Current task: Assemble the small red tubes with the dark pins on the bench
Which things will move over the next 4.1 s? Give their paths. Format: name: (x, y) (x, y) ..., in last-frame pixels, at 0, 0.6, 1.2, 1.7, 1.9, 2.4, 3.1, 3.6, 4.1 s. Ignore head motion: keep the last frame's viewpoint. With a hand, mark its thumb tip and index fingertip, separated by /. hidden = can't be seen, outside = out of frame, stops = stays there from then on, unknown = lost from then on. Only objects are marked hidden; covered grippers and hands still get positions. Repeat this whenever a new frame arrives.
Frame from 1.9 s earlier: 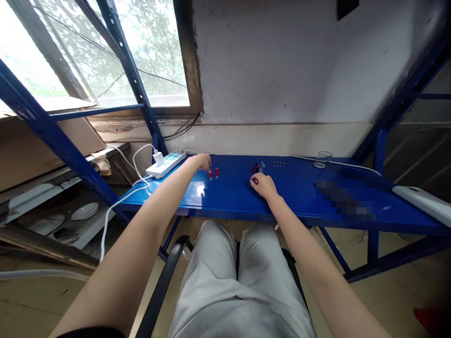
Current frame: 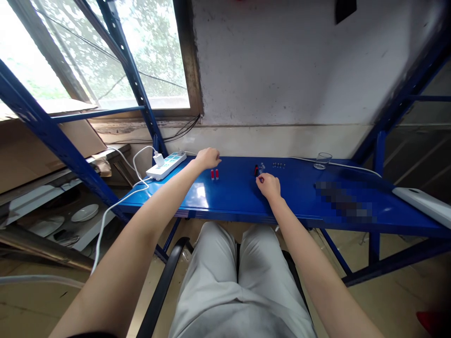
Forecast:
left hand: (221, 163)/(218, 162) (255, 179)/(259, 167) (248, 174)/(249, 174) (242, 176)/(242, 176) (242, 176)/(242, 176) (241, 177)/(242, 177) (243, 177)/(245, 173) (251, 176)/(251, 173) (254, 175)/(254, 172)
right hand: (259, 178)/(258, 181) (263, 180)/(262, 177) (259, 179)/(258, 177) (258, 179)/(258, 177) (257, 178)/(256, 181) (260, 172)/(260, 176) (259, 172)/(258, 175) stops

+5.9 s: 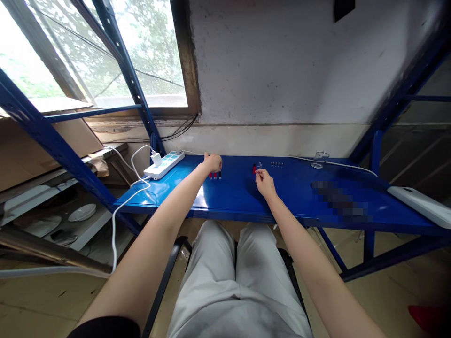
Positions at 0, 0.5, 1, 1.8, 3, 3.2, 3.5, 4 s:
red tube with pin: (254, 170) (254, 170) (254, 170) hidden (240, 175) stops
left hand: (219, 171)/(219, 170) (219, 171)/(220, 169) (229, 172)/(229, 170) (253, 175)/(256, 165) (238, 176)/(238, 175) stops
right hand: (257, 174)/(255, 173) (258, 174)/(255, 173) (258, 173)/(256, 173) (264, 179)/(261, 176) (252, 176)/(256, 173) (253, 177)/(254, 175) (257, 172)/(255, 173) (257, 172)/(256, 173)

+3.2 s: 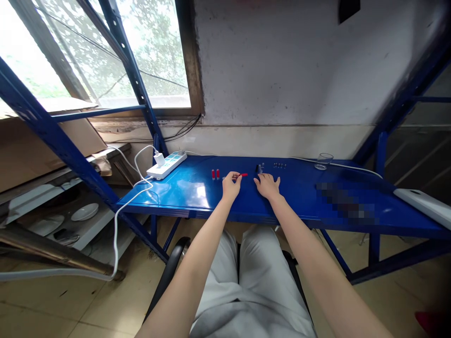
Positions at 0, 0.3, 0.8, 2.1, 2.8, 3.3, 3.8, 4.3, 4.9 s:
red tube with pin: (243, 176) (242, 175) (243, 175) (244, 173) (235, 173) stops
black tube with pin: (257, 169) (257, 169) (257, 169) (257, 169) (257, 169) (257, 169) (253, 170) (248, 171) (248, 177)
clear plastic cap: (260, 170) (253, 174) (254, 174) (244, 178) hidden hidden hidden hidden hidden
left hand: (241, 176)/(240, 176) (239, 175)/(238, 175) (239, 176)/(239, 175) (227, 172)/(229, 169) (225, 173)/(228, 171) (233, 172)/(237, 176) (243, 175)/(245, 183) (243, 176)/(246, 167) (245, 180)/(249, 175)
right hand: (256, 178)/(257, 175) (261, 173)/(258, 173) (261, 172)/(260, 174) (241, 178)/(243, 178) (233, 179)/(235, 179) (258, 177)/(260, 180) unknown

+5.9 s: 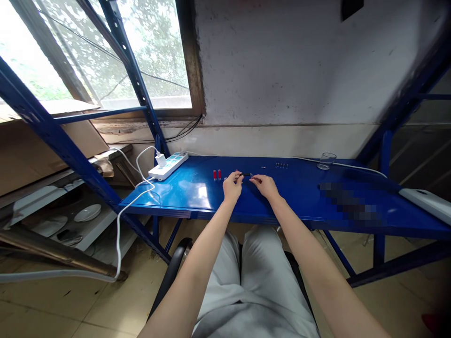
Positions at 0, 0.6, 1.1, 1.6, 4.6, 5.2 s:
left hand: (242, 176)/(242, 174) (250, 183)/(252, 170) (246, 179)/(249, 174) (235, 173)/(235, 168) (228, 173)/(227, 184) (245, 170)/(247, 167)
right hand: (250, 179)/(250, 180) (252, 179)/(253, 174) (252, 179)/(249, 176) (248, 175)/(250, 176) (239, 180)/(242, 179) (249, 176)/(250, 176)

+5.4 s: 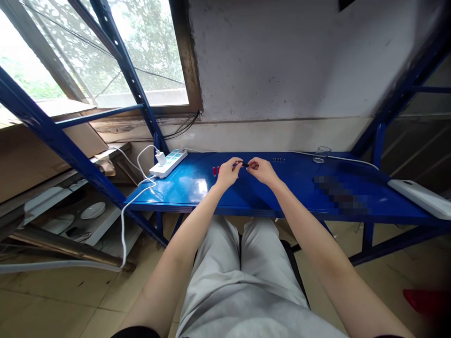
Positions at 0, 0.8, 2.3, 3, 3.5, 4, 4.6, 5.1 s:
black tube with pin: (244, 164) (247, 161) (248, 157) (241, 159) (246, 167) (247, 163) (255, 163) (255, 164)
left hand: (242, 164)/(243, 162) (243, 161)/(244, 160) (243, 151)/(243, 160) (238, 154)/(236, 162) (247, 163)/(245, 166) (244, 160)/(245, 161) (229, 169)/(232, 176) (230, 172)/(232, 178)
right hand: (248, 168)/(248, 167) (255, 155)/(255, 167) (255, 155)/(254, 160) (256, 164)/(256, 166) (246, 169)/(248, 170) (246, 169)/(252, 170) (253, 167)/(256, 169) (254, 168)/(256, 169)

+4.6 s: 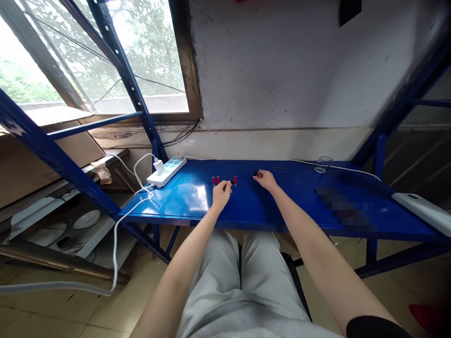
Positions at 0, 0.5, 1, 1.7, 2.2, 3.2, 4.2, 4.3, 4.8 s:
red tube with pin: (235, 179) (235, 179) (235, 179) (241, 179) (246, 178) (247, 178) (248, 185) (248, 183) (254, 177)
clear plastic cap: (235, 184) (235, 184) (235, 184) hidden hidden hidden (267, 187) (267, 186) (262, 181)
left hand: (230, 181)/(232, 187) (230, 184)/(232, 190) (229, 184)/(231, 188) (241, 179)/(238, 171) (242, 176)/(245, 177) (244, 177)/(243, 177) (253, 188)/(251, 189) (254, 187)/(252, 188) (257, 179)/(256, 179)
right hand: (254, 177)/(257, 179) (255, 178)/(257, 179) (255, 179)/(258, 179) (258, 183)/(257, 181) (254, 180)/(254, 186) (247, 182)/(247, 181) (265, 187)/(267, 188) (267, 186)/(268, 186) (262, 183)/(264, 184)

